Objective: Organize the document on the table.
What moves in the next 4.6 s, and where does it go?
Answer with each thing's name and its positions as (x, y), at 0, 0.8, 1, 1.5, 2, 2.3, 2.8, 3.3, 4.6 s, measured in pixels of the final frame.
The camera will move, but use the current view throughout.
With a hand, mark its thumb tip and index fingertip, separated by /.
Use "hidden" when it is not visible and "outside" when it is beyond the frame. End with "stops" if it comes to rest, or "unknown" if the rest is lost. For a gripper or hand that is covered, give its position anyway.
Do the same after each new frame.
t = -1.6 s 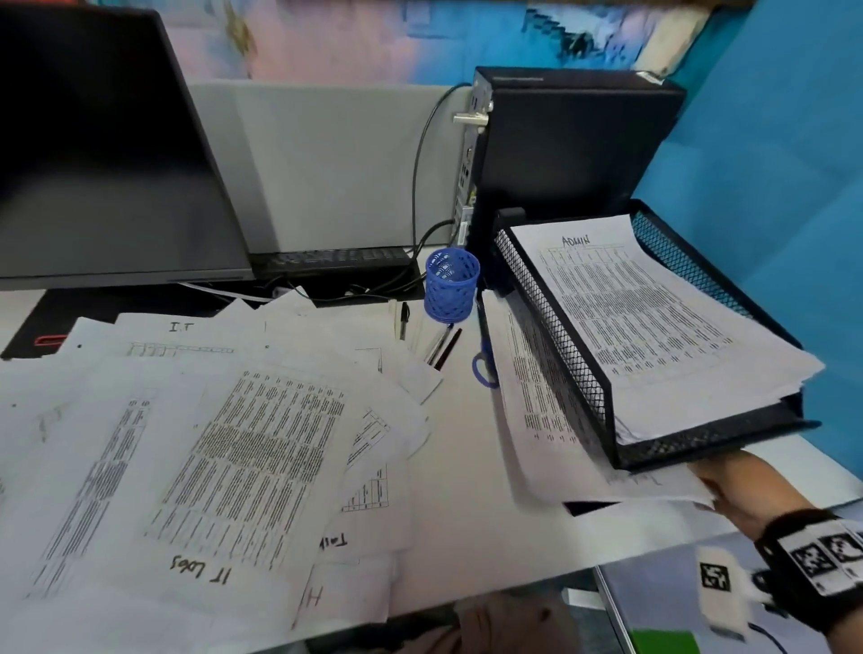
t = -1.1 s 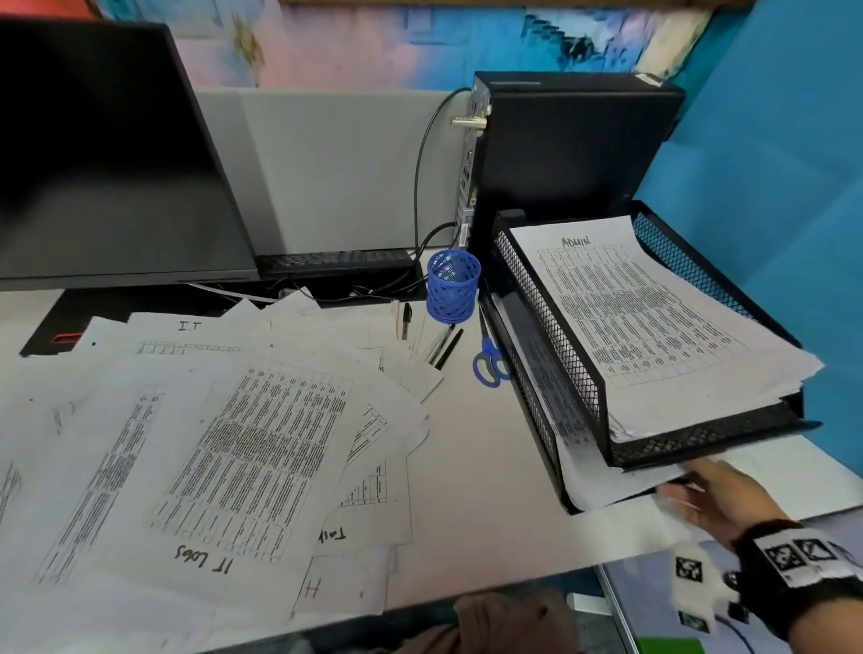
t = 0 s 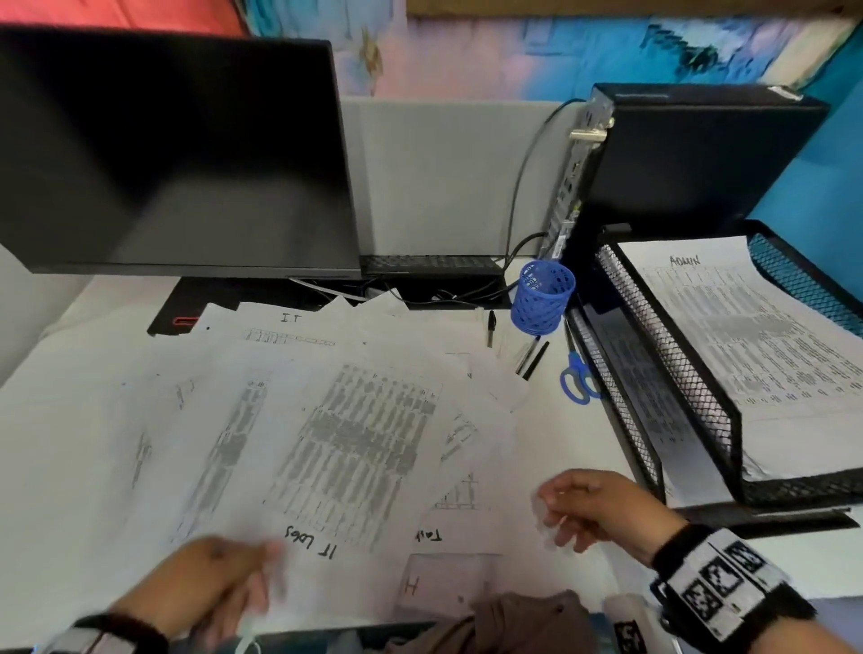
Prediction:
IT Logs paper stack: (353, 452) (321, 434) (317, 435) (334, 432) (424, 381) (417, 297) (351, 369) (292, 436) (235, 451)

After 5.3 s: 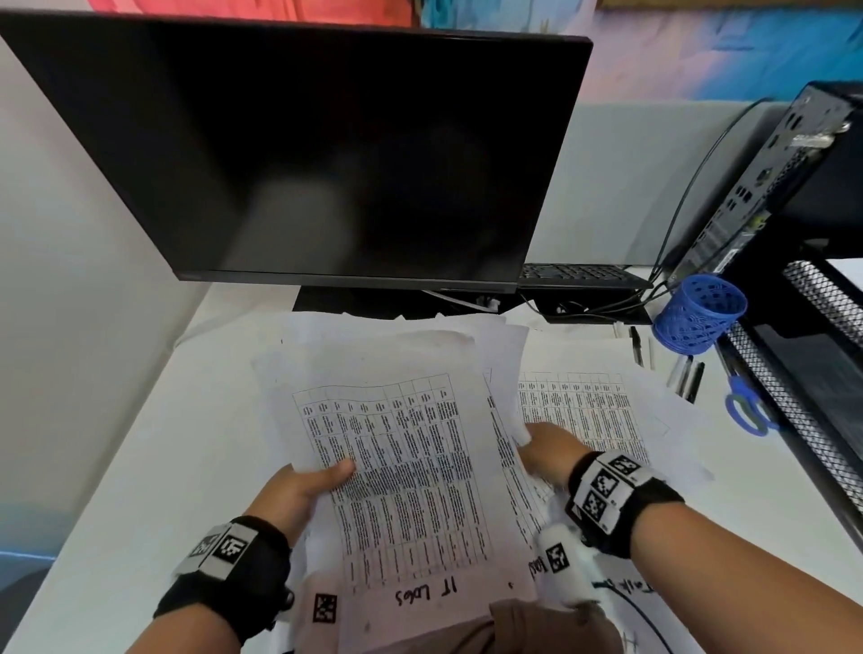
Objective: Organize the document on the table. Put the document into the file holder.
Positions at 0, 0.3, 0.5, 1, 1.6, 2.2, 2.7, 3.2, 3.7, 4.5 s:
IT Logs paper stack: (398, 475) (387, 464) (380, 450) (438, 396) (526, 354) (501, 348) (510, 334) (501, 349) (505, 338) hidden
left hand: (351, 456)/(347, 450) (343, 451)/(326, 438) (337, 442)/(323, 432) (383, 376)/(360, 343) (481, 366)/(435, 306) (410, 337)/(417, 316) (424, 329)/(422, 308) (440, 363)/(436, 331) (446, 341)/(446, 314) unknown
right hand: (515, 445)/(514, 459) (506, 442)/(517, 457) (525, 449)/(530, 434) (581, 379)/(562, 383) (597, 324)/(621, 284) (630, 262)/(677, 184) (591, 337)/(602, 298) (546, 375)/(558, 355) (618, 433)/(599, 405) unknown

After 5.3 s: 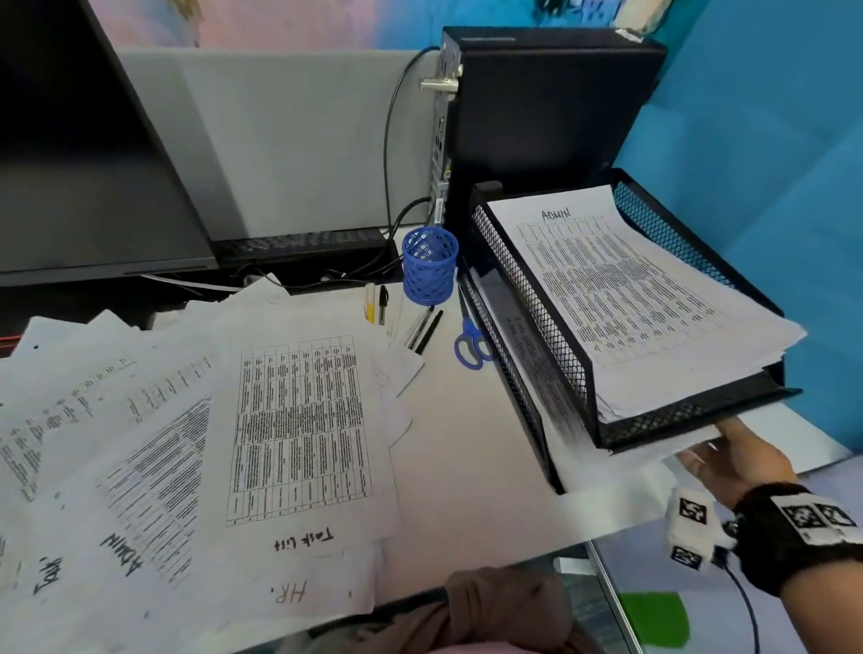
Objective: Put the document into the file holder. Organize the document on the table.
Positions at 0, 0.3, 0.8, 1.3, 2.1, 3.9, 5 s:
Task List paper stack: (299, 434) (299, 434) (299, 434) (299, 434) (277, 407) (53, 522) (28, 559)

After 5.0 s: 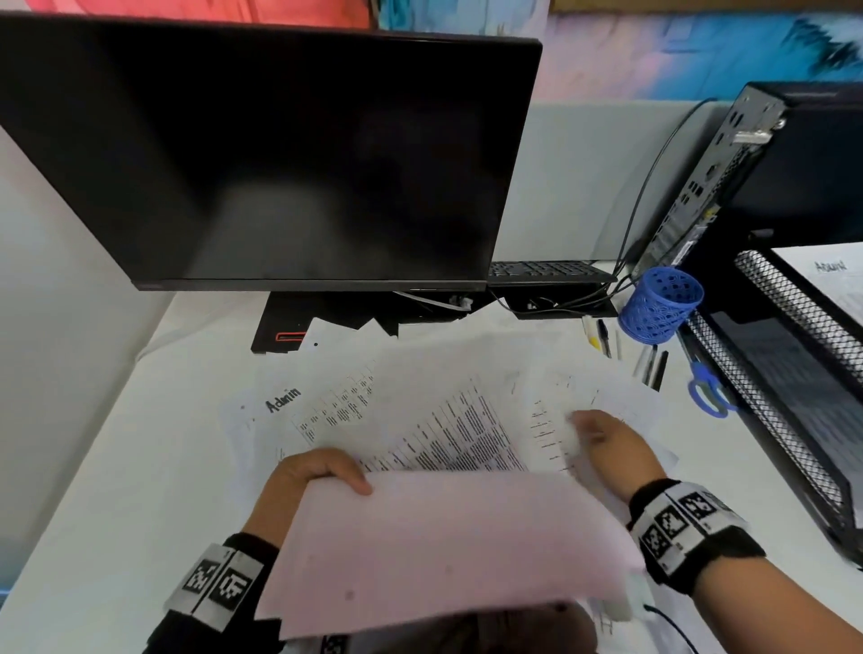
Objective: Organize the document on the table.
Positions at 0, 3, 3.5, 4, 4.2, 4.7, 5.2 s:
Task List paper stack: (452, 546) hidden hidden (404, 503) (377, 459) (414, 428) (471, 468)
right hand: (581, 441)/(563, 425) (478, 423)/(502, 421) (440, 443)/(484, 412) (455, 419)/(451, 412) (495, 397)/(485, 386) (533, 423)/(518, 412) (573, 446)/(562, 429)

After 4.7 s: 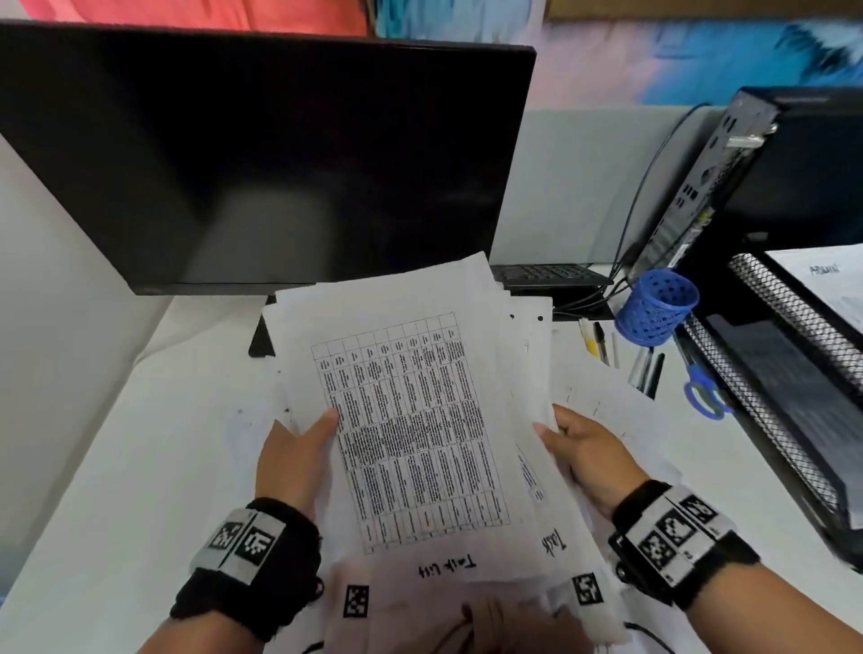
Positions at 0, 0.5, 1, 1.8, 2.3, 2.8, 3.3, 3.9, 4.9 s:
Task List paper stack: (411, 432) (470, 472) (459, 457) (458, 386) (464, 337) (456, 318) (450, 315) (448, 323) (492, 338)
left hand: (334, 406)/(325, 400) (412, 470)/(403, 449) (383, 416)/(369, 383) (363, 324)/(364, 299) (385, 301)/(369, 261) (399, 321)/(341, 248) (384, 306)/(368, 276) (376, 317)/(373, 296) (405, 319)/(416, 319)
right hand: (529, 426)/(515, 415) (569, 449)/(559, 432) (551, 469)/(537, 430) (564, 357)/(577, 371) (561, 323)/(580, 282) (551, 185)/(551, 183) (566, 174)/(562, 179) (547, 227)/(600, 173) (546, 320)/(548, 316)

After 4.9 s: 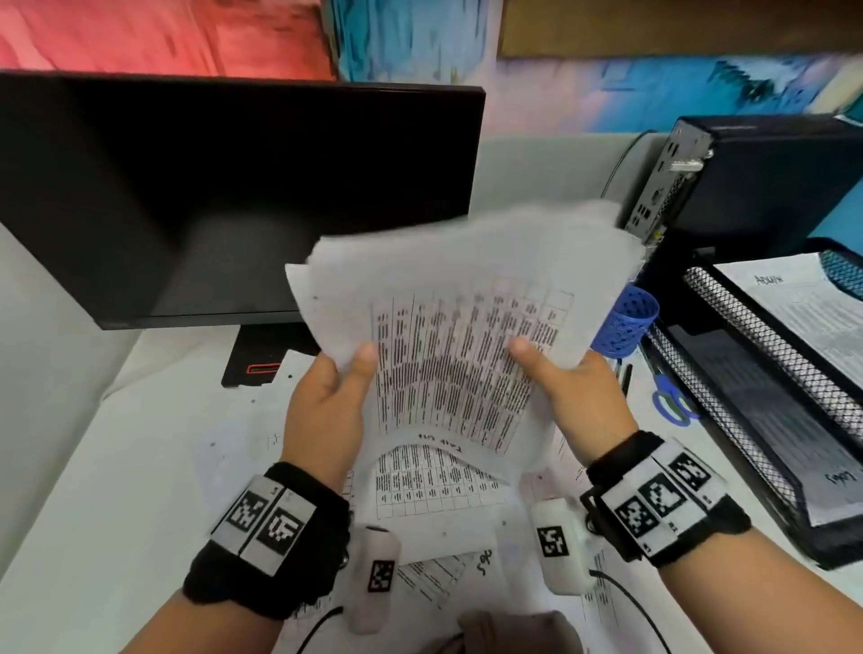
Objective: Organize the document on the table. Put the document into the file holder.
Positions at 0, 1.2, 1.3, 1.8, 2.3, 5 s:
Task List paper stack: (456, 361) (458, 365) (459, 365) (482, 378) hidden (758, 423)
left hand: (370, 347)/(381, 347) (397, 364)/(376, 331) (388, 379)/(378, 354) (415, 405)/(426, 383) unknown
right hand: (507, 341)/(510, 337) (494, 421)/(494, 405) (502, 427)/(498, 408) (572, 459)/(564, 427) unknown

